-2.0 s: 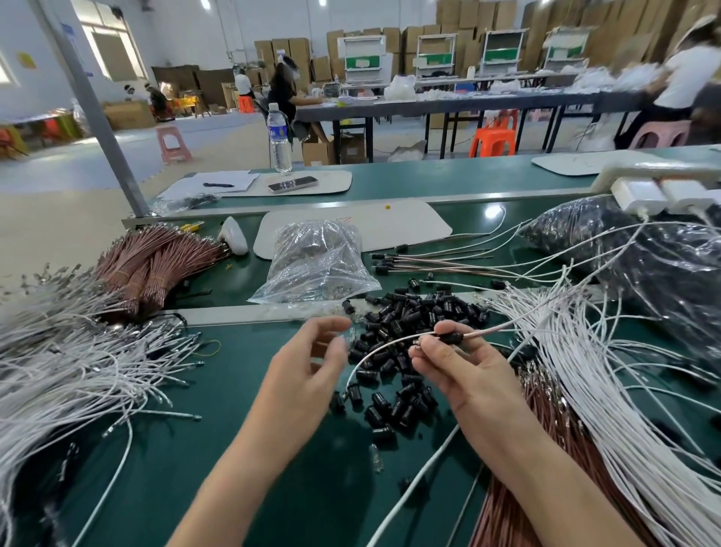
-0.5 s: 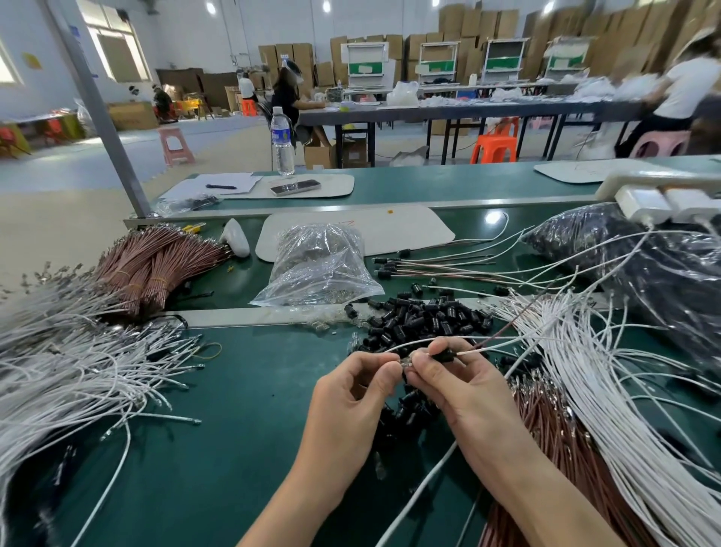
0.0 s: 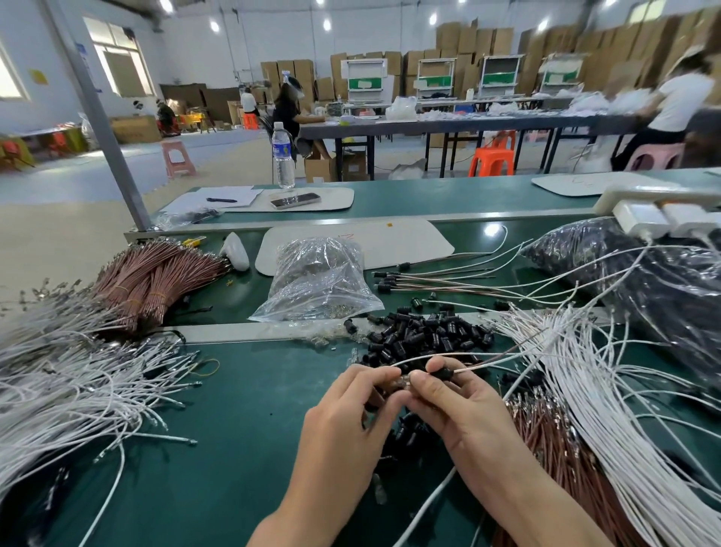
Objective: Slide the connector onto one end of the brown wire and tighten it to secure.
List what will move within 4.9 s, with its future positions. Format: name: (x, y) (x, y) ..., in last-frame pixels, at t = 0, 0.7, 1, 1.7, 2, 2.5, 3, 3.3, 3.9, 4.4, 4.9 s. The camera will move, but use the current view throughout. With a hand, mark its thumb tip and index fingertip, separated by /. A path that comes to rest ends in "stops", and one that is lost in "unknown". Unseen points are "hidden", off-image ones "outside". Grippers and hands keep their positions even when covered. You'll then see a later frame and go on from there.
brown and white wire pair with black connector: (464, 369) (458, 373) (462, 371) (442, 358) (445, 362) (448, 380) (451, 382) (448, 383) (449, 383) (434, 366) (389, 223)
left hand: (410, 390)/(405, 375) (402, 407)/(394, 403) (401, 403)/(399, 392) (396, 398)/(390, 390) (396, 402)/(389, 393) (390, 396)/(389, 384) (398, 395)/(392, 393) (386, 389)/(383, 402) (382, 384)/(373, 413) (351, 362)/(357, 371) (253, 230)/(270, 243)
right hand: (416, 382)/(425, 368) (407, 394)/(412, 378) (410, 391)/(415, 375) (413, 375)/(399, 379) (414, 381)/(400, 389) (406, 380)/(399, 388) (408, 381)/(396, 380) (411, 378)/(397, 378) (411, 378)/(394, 383) (422, 368)/(405, 364) (507, 207)/(492, 193)

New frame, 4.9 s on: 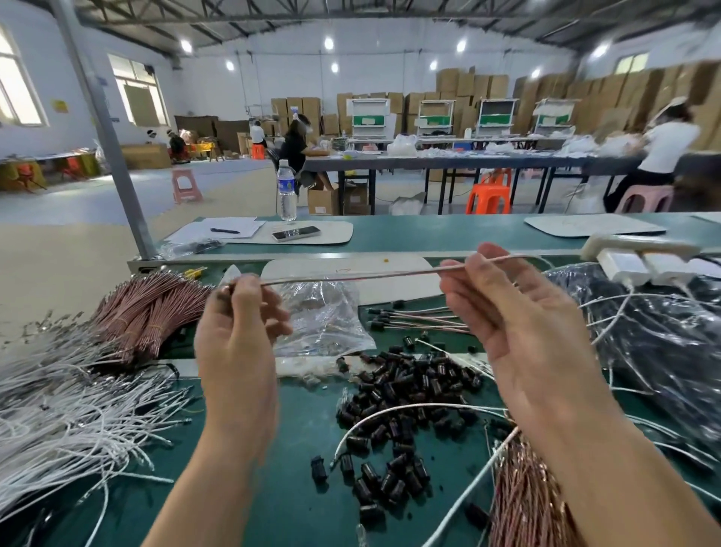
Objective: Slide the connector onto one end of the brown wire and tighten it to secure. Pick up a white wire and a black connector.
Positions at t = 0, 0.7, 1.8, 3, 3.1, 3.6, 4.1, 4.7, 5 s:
brown and white wire pair with black connector: (377, 274) (453, 324) (456, 331) stops
white wire: (487, 409) (487, 409) (299, 268) (354, 411) (341, 429) (299, 420) (301, 439) (301, 438) (305, 431)
black connector: hidden hidden hidden (485, 397) (480, 401) (450, 402) (445, 404) (408, 420) (412, 414)
left hand: (251, 278)/(266, 291) (362, 291)/(364, 314) (287, 283)/(287, 292) (269, 414)/(263, 413) (257, 431)/(261, 410) (384, 419)/(394, 406) (403, 437)/(404, 426) (399, 431)/(402, 423) (411, 450)/(408, 411)
right hand: (482, 268)/(471, 252) (498, 312)/(493, 314) (472, 392)/(458, 382) (496, 386)/(469, 379) (492, 390)/(462, 382) (451, 401)/(430, 387) (453, 399)/(437, 390) (416, 420)/(405, 407) (424, 414)/(410, 402)

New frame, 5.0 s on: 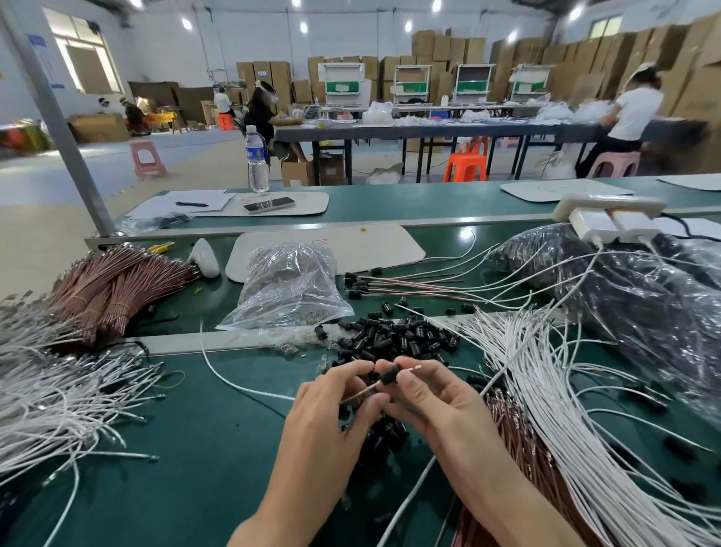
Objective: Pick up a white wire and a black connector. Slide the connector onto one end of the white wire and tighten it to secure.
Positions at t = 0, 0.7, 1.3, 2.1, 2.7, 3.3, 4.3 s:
white wire: (276, 396) (447, 311) (507, 350) (557, 347) (490, 357) (490, 358) (476, 370)
black connector: (390, 374) (300, 351) (461, 343) (509, 342) (435, 354) (433, 355) (397, 370)
brown wire: hidden hidden hidden (482, 430) (336, 356) (326, 361) (431, 365)
left hand: (389, 409)/(385, 371) (296, 364)/(300, 344) (365, 389)/(368, 373) (474, 430)/(454, 437) (270, 359)/(284, 363) (264, 361)/(276, 366) (351, 369)/(349, 356)
right hand: (401, 374)/(388, 364) (560, 326)/(532, 315) (470, 349)/(451, 331) (519, 345)/(505, 325) (442, 363)/(431, 337) (437, 363)/(431, 338) (407, 375)/(395, 354)

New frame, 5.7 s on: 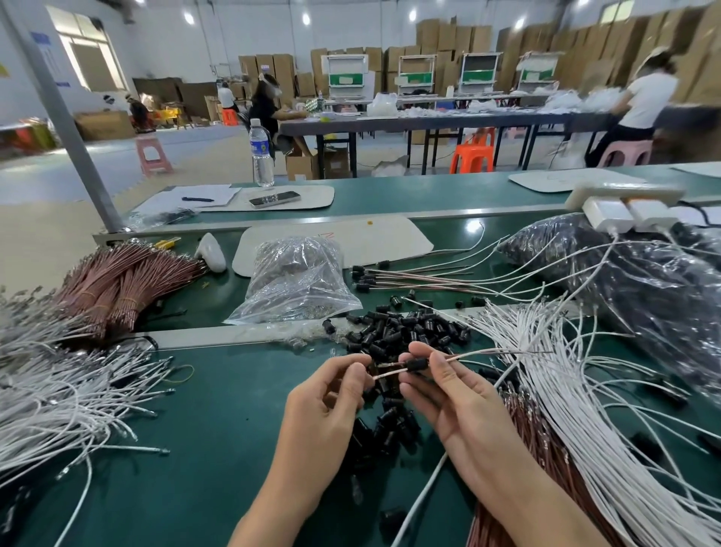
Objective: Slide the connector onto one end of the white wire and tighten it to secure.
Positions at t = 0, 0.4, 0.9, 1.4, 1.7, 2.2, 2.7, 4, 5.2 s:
white wire: (496, 351) (494, 353) (489, 351) (487, 351) (491, 353) (497, 359) (498, 363) (505, 356) (511, 356)
black connector: (417, 364) (415, 362) (410, 370) (409, 370) (408, 373) (415, 374) (414, 372) (432, 359) (438, 358)
brown wire: (460, 356) (458, 356) (459, 357) (456, 357) (455, 356) (448, 353) (450, 351) (463, 344) (471, 344)
left hand: (361, 370)/(374, 358) (371, 378)/(381, 373) (377, 375)/(385, 382) (374, 371)/(382, 386) (371, 377)/(383, 396) (375, 383)/(386, 391) (378, 387)/(387, 394) (319, 347)/(323, 351) (300, 370)/(307, 370)
right hand: (433, 356)/(408, 347) (431, 356)/(405, 347) (424, 363)/(403, 349) (423, 363)/(403, 351) (421, 360)/(400, 350) (392, 384)/(392, 359) (391, 384)/(391, 366) (406, 371)/(394, 366) (412, 369)/(397, 364)

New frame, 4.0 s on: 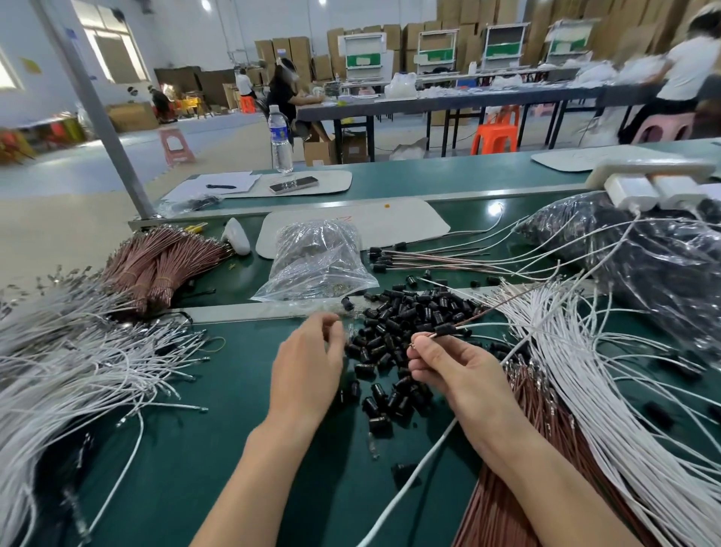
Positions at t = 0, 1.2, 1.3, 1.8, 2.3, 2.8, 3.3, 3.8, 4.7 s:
white wire: (513, 326) (519, 326) (520, 328) (511, 327) (511, 332) (512, 331) (505, 337) stops
black connector: (444, 329) (449, 328) (448, 329) (438, 331) (435, 334) (437, 333) (429, 339) (431, 338) (435, 339)
brown wire: (473, 316) (481, 315) (481, 315) (471, 318) (470, 322) (471, 323) (466, 329) stops
small clear bulb: hidden hidden (343, 346) (396, 349) (401, 352) stops
left hand: (338, 320)/(342, 324) (321, 342)/(327, 343) (334, 340)/(344, 345) (389, 356)/(404, 341) (394, 359)/(403, 344) (391, 359)/(402, 342) (392, 360)/(397, 339) (396, 364)/(399, 343) (400, 365)/(401, 348)
right hand: (419, 340)/(408, 336) (424, 339)/(411, 334) (423, 339)/(409, 334) (414, 340)/(400, 334) (414, 341)/(399, 337) (414, 343)/(398, 340) (405, 347)/(391, 346) stops

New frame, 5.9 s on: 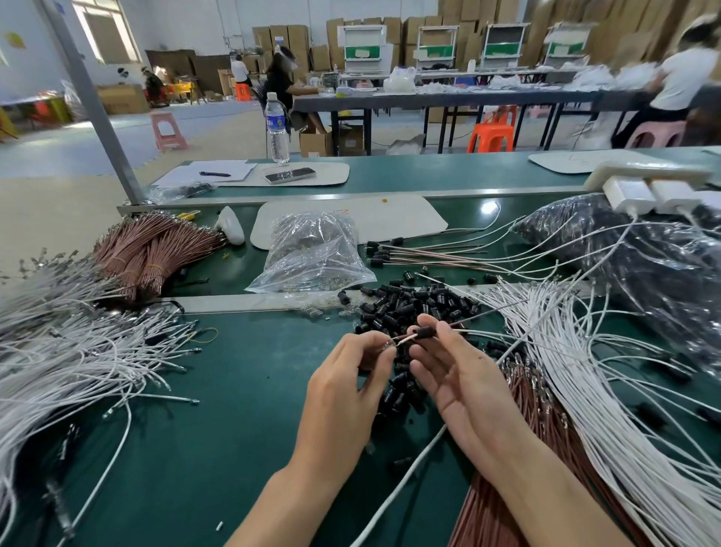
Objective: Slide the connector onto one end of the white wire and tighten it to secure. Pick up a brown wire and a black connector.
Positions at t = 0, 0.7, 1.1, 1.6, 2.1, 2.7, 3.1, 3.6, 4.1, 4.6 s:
white wire: (501, 335) (498, 341) (495, 345) (494, 346) (493, 346) (432, 311) (465, 185) (492, 260) stops
black connector: (425, 333) (398, 342) (370, 346) (363, 348) (358, 346) (265, 312) (326, 201) (385, 257) stops
brown wire: (460, 321) (459, 331) (473, 349) (477, 352) (470, 352) (373, 312) (408, 192) (452, 259) stops
left hand: (393, 353)/(394, 341) (385, 351)/(394, 334) (386, 343)/(386, 341) (381, 339)/(374, 364) (371, 340)/(381, 366) (278, 314)/(291, 318) (348, 189)/(353, 201) (437, 319)/(428, 340) (500, 408)/(479, 411) (488, 326)/(481, 343)
right hand: (440, 326)/(414, 318) (410, 335)/(386, 321) (409, 346)/(404, 337) (399, 351)/(396, 351) (404, 344)/(397, 347) (471, 311)/(457, 298) (506, 162)/(494, 184) (528, 255)/(513, 249) (540, 298)/(525, 286) (601, 290)/(592, 269)

